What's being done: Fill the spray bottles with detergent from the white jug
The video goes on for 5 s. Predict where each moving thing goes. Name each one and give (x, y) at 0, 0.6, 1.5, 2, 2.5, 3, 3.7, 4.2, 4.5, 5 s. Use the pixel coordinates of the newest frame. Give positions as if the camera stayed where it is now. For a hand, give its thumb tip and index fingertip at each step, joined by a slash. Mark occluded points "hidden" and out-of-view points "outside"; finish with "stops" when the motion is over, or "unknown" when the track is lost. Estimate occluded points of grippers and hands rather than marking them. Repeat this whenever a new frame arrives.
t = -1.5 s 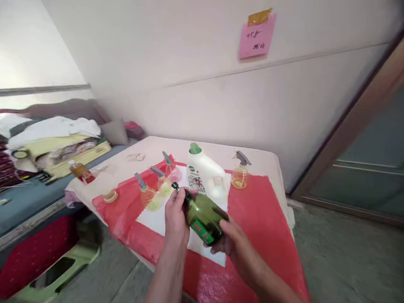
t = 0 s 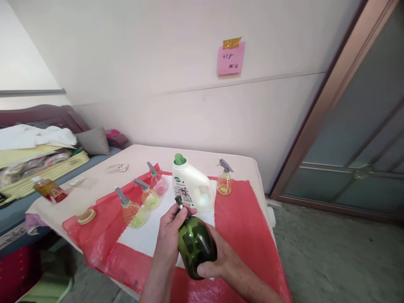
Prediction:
dark green pump bottle: (196, 245) (217, 256) (234, 188) stops
ribbed yellow spray bottle: (134, 215) (134, 215) (134, 215) (131, 212) (164, 222) (195, 244) (187, 237) (190, 230) (175, 232) (172, 234)
grey spray head with tube: (122, 197) (122, 197) (122, 197) (123, 197) (132, 190) (164, 197) (157, 198) (82, 236) (90, 227) (95, 224)
left hand: (187, 208)/(188, 208) (214, 221)/(214, 211) (179, 204)/(182, 206) (142, 211)/(140, 202) (140, 208)/(138, 206) (163, 204)/(172, 202) (162, 203)/(166, 202) (76, 233)/(89, 226) (85, 226)/(97, 220) (94, 221)/(102, 218)
right hand: (199, 276)/(194, 222) (222, 270)/(209, 228) (229, 199)/(243, 187) (206, 228)/(214, 214) (210, 226)/(201, 220) (205, 240)/(187, 235) (193, 256)/(197, 224) (188, 248)/(197, 223) (174, 248)/(182, 226) (181, 191)/(192, 181)

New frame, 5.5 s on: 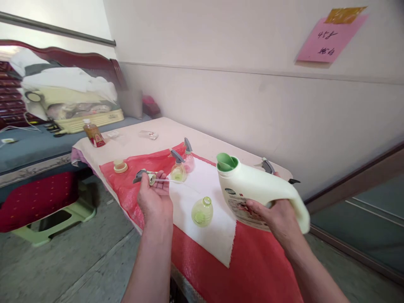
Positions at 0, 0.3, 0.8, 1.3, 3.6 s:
white detergent jug: (260, 195) (297, 212) (297, 214) stops
right hand: (247, 196)/(267, 176) (264, 215)/(288, 182) (265, 214)/(278, 187) (263, 213)/(270, 189) (269, 211)/(267, 191)

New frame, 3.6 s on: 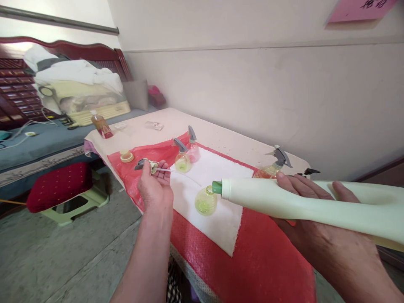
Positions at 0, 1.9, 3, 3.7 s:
right hand: (277, 201)/(277, 177) (281, 204)/(271, 183) stops

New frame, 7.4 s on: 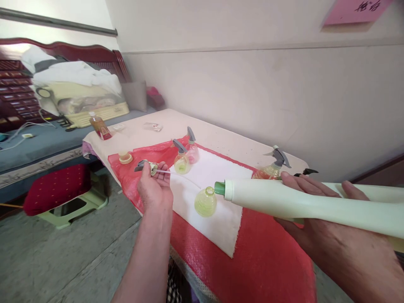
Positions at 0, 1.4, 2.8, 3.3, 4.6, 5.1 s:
ribbed yellow spray bottle: (205, 203) (205, 207) (249, 214) (241, 212) (309, 200) (274, 191)
grey spray head with tube: (145, 167) (150, 158) (202, 167) (206, 166) (332, 176) (293, 174)
white detergent jug: (311, 204) (235, 168) stops
left hand: (147, 162)/(156, 164) (156, 155)/(161, 157) (216, 173)/(215, 174) (217, 174)/(217, 174) (268, 200)/(256, 192) (259, 193)/(252, 192)
right hand: (293, 205)/(271, 183) (203, 214)/(212, 192) (264, 234)/(253, 205) (266, 218)/(244, 206) (300, 205)/(320, 189) (272, 194)/(285, 182)

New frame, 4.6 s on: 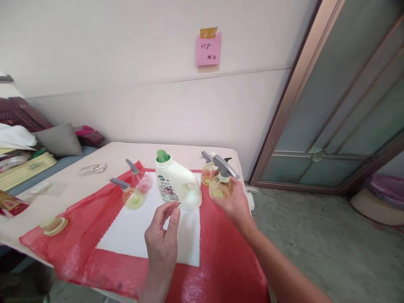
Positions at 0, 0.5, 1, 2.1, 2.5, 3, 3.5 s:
ribbed yellow spray bottle: (220, 188) (212, 187) (211, 188) (209, 185) stops
grey spray head with tube: (223, 167) (216, 170) (213, 170) stops
smooth yellow spray bottle: (133, 198) (133, 198) (133, 198) (162, 214) (179, 224) (172, 224) (170, 231)
grey spray head with tube: (120, 183) (120, 183) (120, 183) (137, 188) (145, 190) (138, 201) (31, 244)
left hand: (178, 209)/(176, 205) (173, 206)/(174, 206) (169, 205)/(170, 206) unknown
right hand: (214, 196)/(223, 177) (209, 191)/(215, 178) (212, 190)/(221, 176) (218, 195)/(220, 186) (204, 209)/(185, 218) (177, 241)/(182, 212) (175, 251)/(175, 217)

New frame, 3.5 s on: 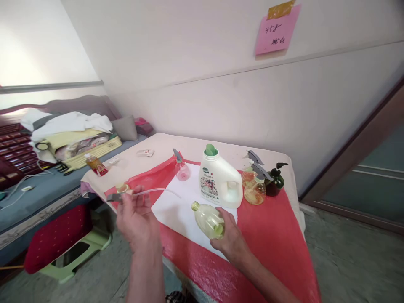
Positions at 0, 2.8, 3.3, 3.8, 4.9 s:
white detergent jug: (219, 178) (268, 203) stops
smooth yellow spray bottle: (209, 220) (194, 220) stops
grey spray head with tube: (120, 196) (134, 192) stops
left hand: (130, 192)/(135, 190) (140, 188)/(145, 189) stops
right hand: (215, 240)/(216, 209) (254, 205)/(238, 190) (256, 205)/(236, 187) stops

